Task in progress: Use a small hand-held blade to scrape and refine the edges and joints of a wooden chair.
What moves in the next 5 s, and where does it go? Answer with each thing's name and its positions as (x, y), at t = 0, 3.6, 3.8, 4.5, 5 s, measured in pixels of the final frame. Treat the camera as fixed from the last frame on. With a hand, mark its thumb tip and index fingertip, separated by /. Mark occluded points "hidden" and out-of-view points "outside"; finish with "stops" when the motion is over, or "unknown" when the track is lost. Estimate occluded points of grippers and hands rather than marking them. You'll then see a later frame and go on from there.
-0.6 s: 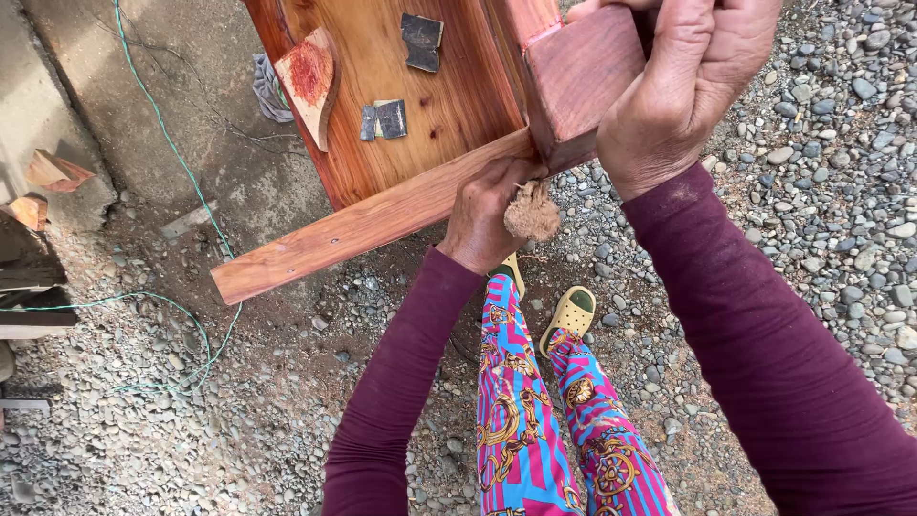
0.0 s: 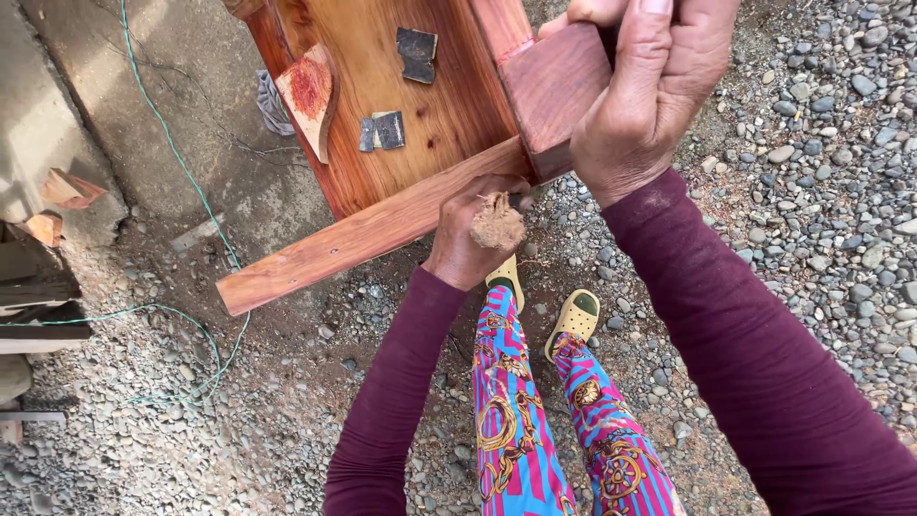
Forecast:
small chisel blade with dark handle: (497, 219) hidden (514, 420) (492, 438) (482, 441)
wooden offcut palette with red putty: (309, 95) (478, 358) (510, 368) (535, 372) (546, 365)
right hand: outside/(632, 1) (472, 430)/(483, 386) (514, 434)/(515, 402) (543, 437)/(545, 400) (555, 442)/(555, 405)

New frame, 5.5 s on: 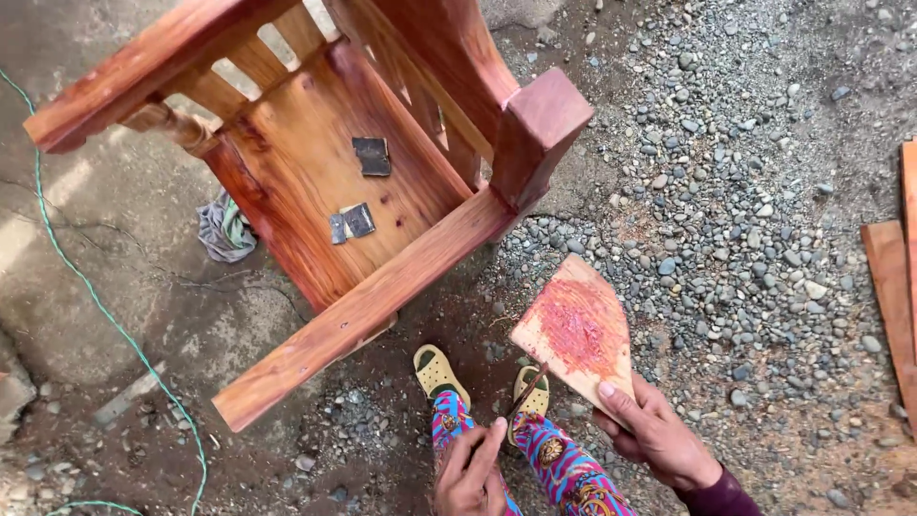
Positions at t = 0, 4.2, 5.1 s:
small chisel blade with dark handle: (507, 416) (415, 264) (412, 285)
left hand: (482, 464)/(498, 424) (421, 283)/(415, 256) (429, 290)/(424, 265)

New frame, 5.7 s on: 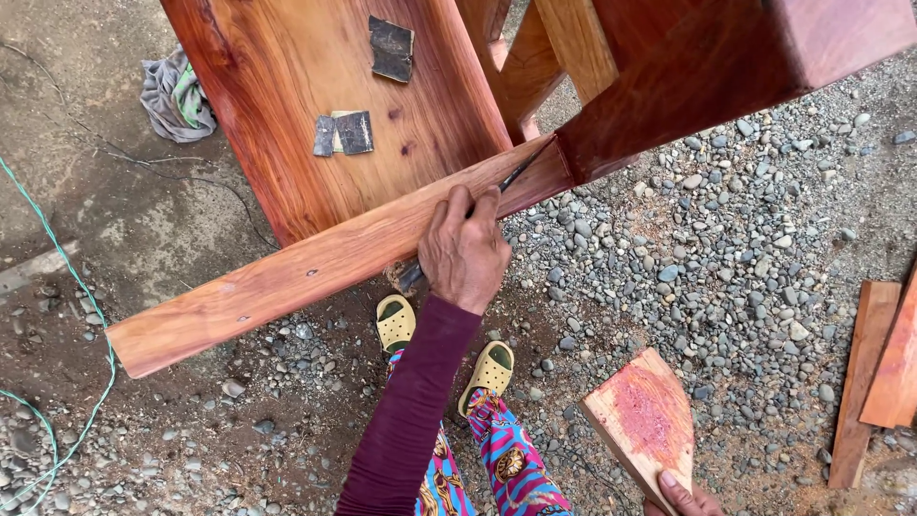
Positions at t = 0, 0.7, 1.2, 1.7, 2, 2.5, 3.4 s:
small chisel blade with dark handle: (494, 193) (489, 195) (409, 282) (471, 189) (470, 183) (488, 221) (476, 382)
wooden offcut palette with red putty: hidden (639, 421) (626, 415) (625, 421) (630, 419) (623, 412) (626, 406)
left hand: (489, 225)/(492, 188) (486, 224)/(490, 190) (497, 248)/(503, 217) (472, 215)/(482, 181) (469, 214)/(477, 176) (498, 233)/(505, 199) (469, 400)/(471, 372)

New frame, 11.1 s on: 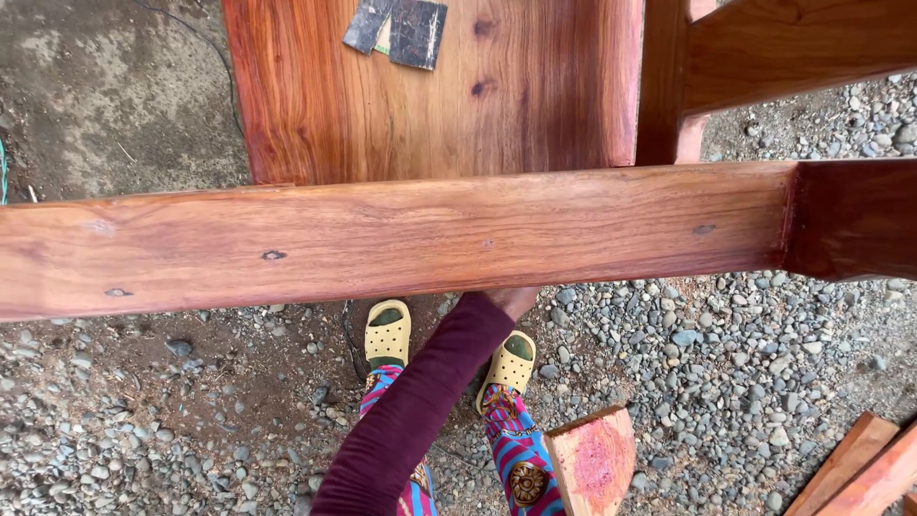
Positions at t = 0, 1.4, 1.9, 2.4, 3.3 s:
small chisel blade with dark handle: hidden hidden (498, 298) (329, 470) (221, 491)
wooden offcut palette with red putty: hidden hidden hidden (631, 421) (244, 337)
left hand: (543, 266)/(539, 249) (565, 251)/(566, 235) (492, 313)/(497, 293) (320, 496)/(318, 467) outside/(217, 474)

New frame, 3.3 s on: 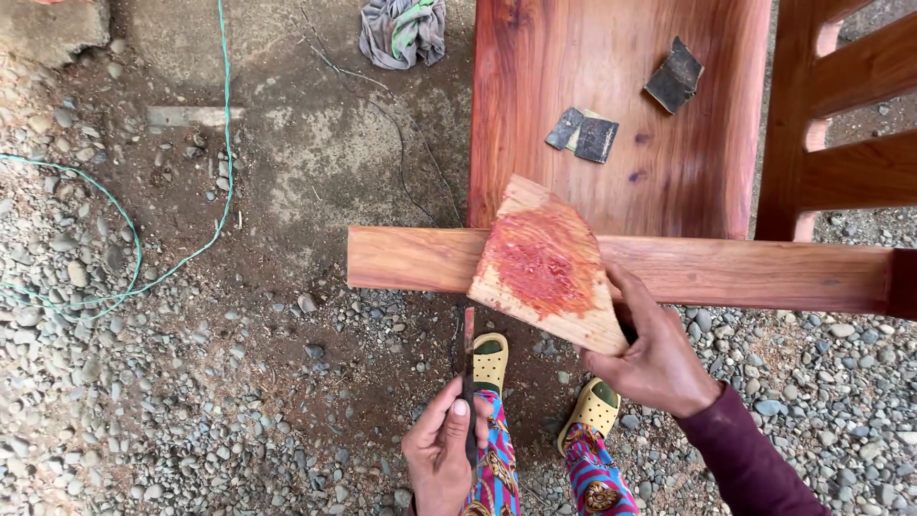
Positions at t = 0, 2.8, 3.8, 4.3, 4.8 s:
small chisel blade with dark handle: (468, 390) hidden (770, 432) (841, 348) (822, 339)
wooden offcut palette with red putty: (545, 265) (474, 255) (555, 207) stops
right hand: (585, 349)/(602, 260) (532, 335)/(519, 206) (771, 424)/(751, 414) (849, 333)/(817, 318) (830, 334)/(787, 318)

